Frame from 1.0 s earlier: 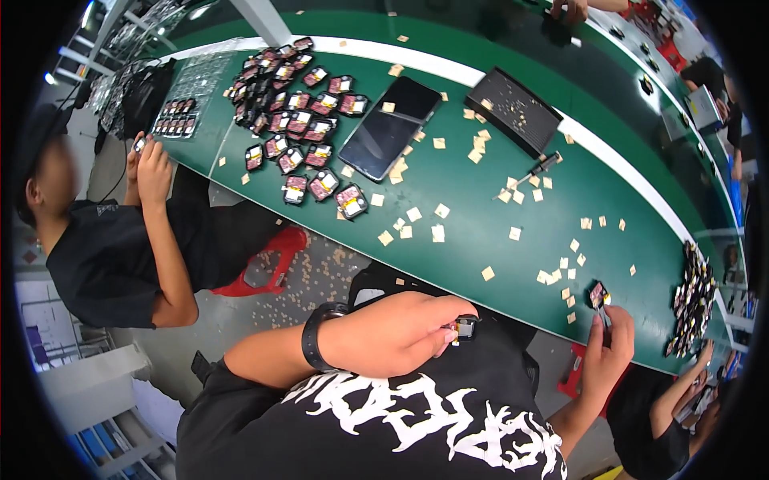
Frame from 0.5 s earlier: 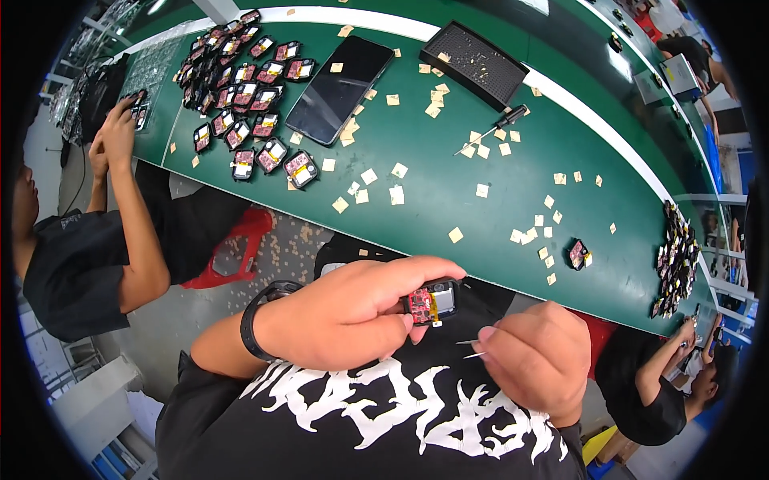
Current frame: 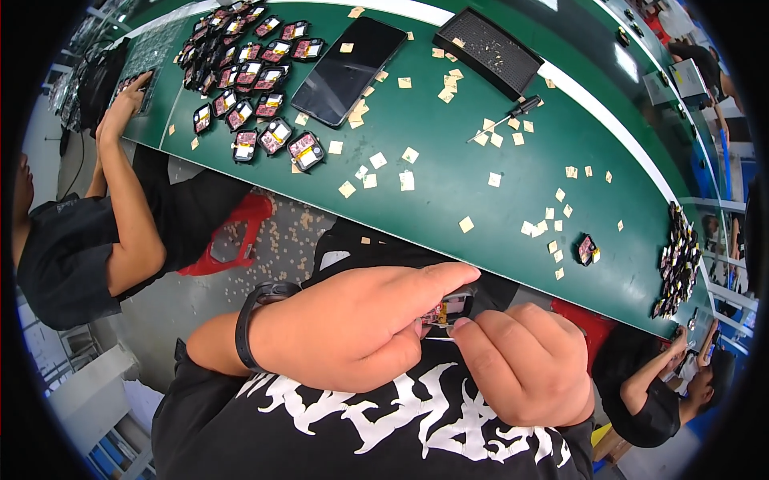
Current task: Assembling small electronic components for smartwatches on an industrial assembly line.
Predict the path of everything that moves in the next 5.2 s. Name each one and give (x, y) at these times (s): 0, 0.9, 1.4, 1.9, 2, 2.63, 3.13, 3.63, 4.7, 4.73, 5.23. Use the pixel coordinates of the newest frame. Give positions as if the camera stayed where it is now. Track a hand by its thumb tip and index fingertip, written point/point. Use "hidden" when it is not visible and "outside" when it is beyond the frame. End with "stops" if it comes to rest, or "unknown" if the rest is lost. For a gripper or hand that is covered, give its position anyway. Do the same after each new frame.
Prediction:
black smartwatch case with red circuit board: (448, 310) (418, 293) (404, 280) (395, 253) (382, 235) (223, 61) hidden hidden hidden hidden hidden
black smartwatch case with red circuit board: (586, 250) (586, 250) (586, 250) (587, 256) (589, 257) (585, 257) (532, 249) (493, 206) (499, 231) stops
metal tweezers: (477, 339) (461, 335) (584, 281) hidden hidden hidden hidden (512, 290) hidden hidden hidden
left hand: (408, 328)/(473, 269) (410, 316)/(443, 271) (396, 291)/(418, 265) (381, 266)/(413, 229) (374, 238)/(391, 210) (231, 56)/(227, 62) (476, 206)/(493, 187) (490, 220)/(499, 189) (493, 240)/(502, 209) (492, 244)/(500, 213) (489, 240)/(492, 216)
right hand: (478, 348)/(472, 323) (490, 348)/(487, 325) (581, 284)/(587, 282) (576, 260)/(595, 239) (580, 260)/(597, 240) (573, 263)/(592, 245) (507, 268)/(541, 231) (514, 261)/(507, 258) (521, 259)/(545, 230) (517, 258)/(542, 223) (510, 258)/(521, 236)

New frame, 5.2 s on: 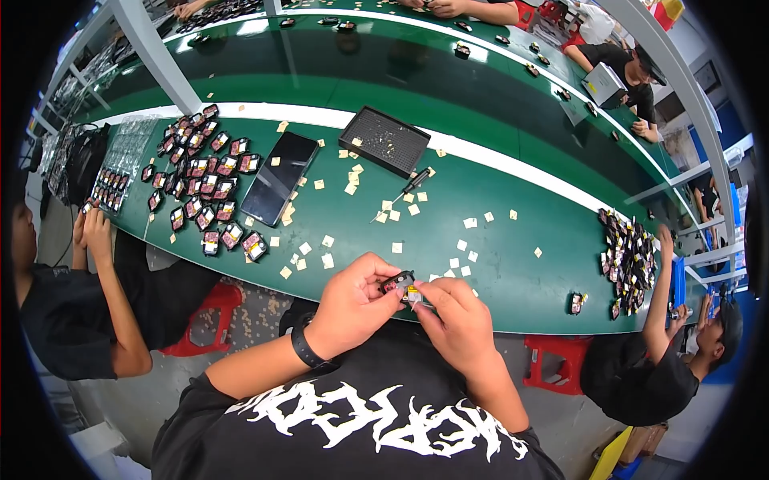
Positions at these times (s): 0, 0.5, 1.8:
black smartwatch case with red circuit board: (400, 287) (404, 287) (385, 309)
left hand: (399, 294)/(397, 275) (402, 291)/(399, 281) (384, 317)/(392, 305)
right hand: (421, 305)/(421, 286) (422, 301)/(423, 294) (395, 310)/(398, 309)

